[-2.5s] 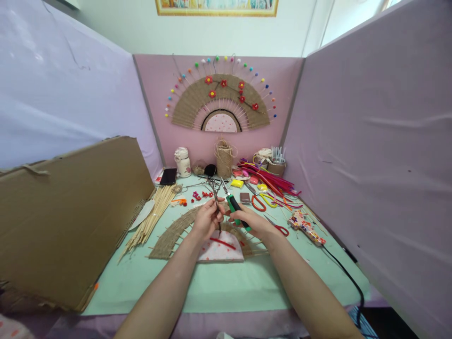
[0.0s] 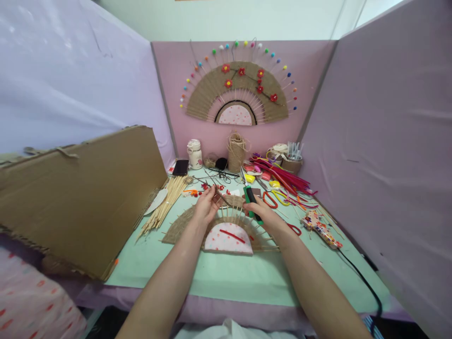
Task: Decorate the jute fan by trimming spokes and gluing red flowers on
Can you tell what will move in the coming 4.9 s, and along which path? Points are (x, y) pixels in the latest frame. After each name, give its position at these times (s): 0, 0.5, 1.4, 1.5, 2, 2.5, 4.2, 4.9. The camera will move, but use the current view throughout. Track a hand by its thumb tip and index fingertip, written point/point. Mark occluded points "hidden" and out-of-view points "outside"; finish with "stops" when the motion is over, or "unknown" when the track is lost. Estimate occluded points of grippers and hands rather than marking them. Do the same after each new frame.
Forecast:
green-handled pliers: (249, 194) (241, 203) (238, 207) (238, 207) (239, 206) (247, 198) (249, 197) (265, 184)
brown branching twig: (219, 194) (213, 192) (219, 189) (219, 189) (223, 187) (236, 183) (240, 185) (247, 199)
left hand: (215, 186)/(217, 187) (215, 185)/(215, 187) (223, 190)/(218, 189) (223, 190)/(218, 189) (231, 190)/(224, 190) (242, 183)/(235, 184) (246, 185)/(239, 186) (249, 198)/(245, 196)
right hand: (244, 204)/(242, 201) (238, 216)/(238, 201) (234, 220)/(232, 198) (234, 220)/(232, 198) (235, 218)/(234, 200) (244, 208)/(244, 201) (246, 207)/(248, 203) (263, 192)/(269, 181)

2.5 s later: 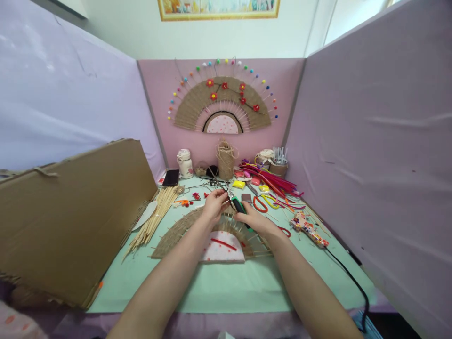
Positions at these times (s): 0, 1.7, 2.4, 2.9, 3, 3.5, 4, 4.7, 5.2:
green-handled pliers: (237, 205) (240, 204) (256, 190) (249, 191) stops
brown branching twig: (226, 191) (231, 192) (238, 206) (237, 205) (239, 206) (248, 215) (251, 218) (254, 220) (255, 220)
left hand: (231, 191)/(225, 192) (236, 192)/(230, 193) (240, 205)/(235, 203) (241, 205)/(235, 204) (242, 205)/(236, 204) (236, 213)/(241, 212) (251, 230)/(252, 217) stops
right hand: (235, 215)/(234, 208) (237, 214)/(239, 210) (254, 198)/(259, 186) (247, 199)/(248, 191) (246, 205)/(246, 202) (267, 223)/(263, 224) (265, 225)/(262, 227) (269, 228)/(265, 230) (271, 228)/(268, 229)

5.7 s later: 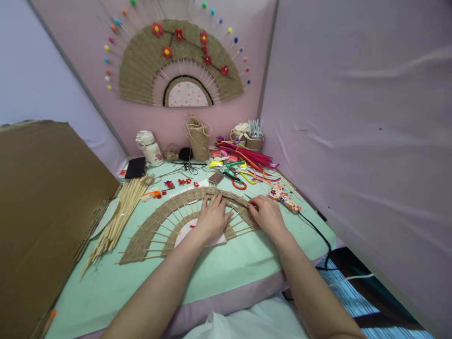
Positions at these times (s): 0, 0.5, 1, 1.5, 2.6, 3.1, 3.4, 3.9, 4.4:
floral-patterned hot glue gun: (284, 197) (284, 197) (284, 197) (284, 197) (284, 197) (282, 194) (293, 186) (289, 184) (263, 197)
right hand: (250, 203)/(249, 205) (264, 174)/(264, 175) (241, 189)/(241, 190) (235, 200)/(234, 201) (288, 198)/(289, 194) (282, 200)/(283, 192) (292, 191)/(286, 189) (284, 191)/(285, 196) (259, 207)/(264, 210)

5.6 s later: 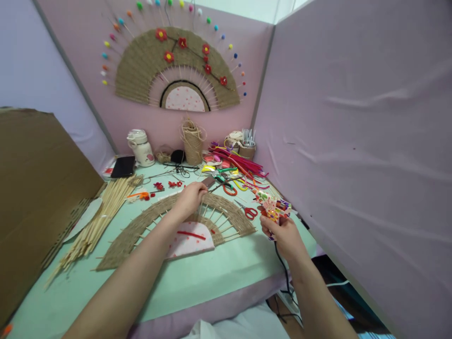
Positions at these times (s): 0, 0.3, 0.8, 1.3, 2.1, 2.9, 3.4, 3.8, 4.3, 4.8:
brown branching twig: (219, 202) (228, 191) (229, 193) (229, 194) (229, 193) (228, 193) (225, 188) stops
floral-patterned hot glue gun: (272, 206) (269, 198) (266, 196) (265, 195) (266, 196) (258, 201) (249, 207) (250, 204) (247, 206) (243, 208)
left hand: (205, 191)/(208, 193) (219, 201)/(217, 203) (221, 204)/(215, 208) (222, 205)/(217, 207) (220, 205)/(216, 208) (221, 204)/(216, 205) (220, 200)/(218, 201) (220, 203)/(219, 202) (220, 202)/(218, 199) (220, 199)/(214, 196)
right hand: (261, 215)/(262, 224) (257, 204)/(256, 201) (252, 201)/(253, 201) (253, 200)/(254, 203) (253, 202)/(256, 203) (247, 206)/(248, 205) (239, 212)/(236, 211) (239, 208)/(237, 201) (236, 209)/(236, 207) (235, 213)/(235, 213)

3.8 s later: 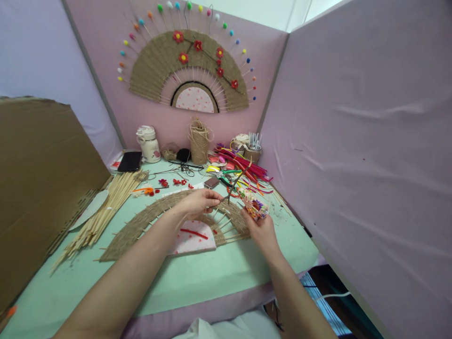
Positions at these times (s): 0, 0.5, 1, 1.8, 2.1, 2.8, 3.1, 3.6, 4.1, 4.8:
brown branching twig: (232, 188) (232, 189) (229, 189) (228, 189) (226, 188) (228, 204) (228, 206) stops
floral-patterned hot glue gun: (254, 207) (252, 208) (247, 211) (242, 213) (250, 213) (284, 216) (282, 215) (281, 215) (288, 209) (290, 209)
left hand: (225, 204)/(223, 202) (225, 202)/(223, 199) (225, 199)/(219, 196) (226, 198)/(218, 195) (222, 195)/(214, 192) (211, 194)/(213, 196) (211, 195)/(212, 197) (211, 196)/(212, 198) (220, 212)/(230, 207) (220, 212)/(228, 205)
right hand: (243, 210)/(242, 203) (241, 210)/(240, 208) (239, 214)/(239, 214) (234, 217)/(234, 213) (238, 219)/(238, 212) (268, 219)/(267, 213) (267, 217)/(266, 211) (267, 217)/(266, 211) (275, 212)/(275, 209) (277, 212)/(279, 210)

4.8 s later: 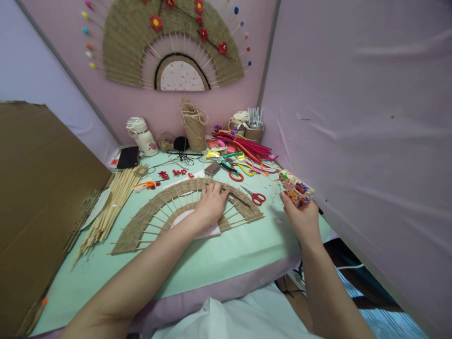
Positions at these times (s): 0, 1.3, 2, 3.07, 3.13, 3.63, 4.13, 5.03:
small red flower: (164, 175) (164, 175) (164, 175) (164, 175) (164, 175) (164, 175) (169, 174) (180, 171)
left hand: (222, 198)/(230, 190) (208, 185)/(216, 184) (208, 188)/(214, 189) (210, 190)/(217, 188) (209, 190)/(217, 186) (156, 178)/(160, 181) unknown

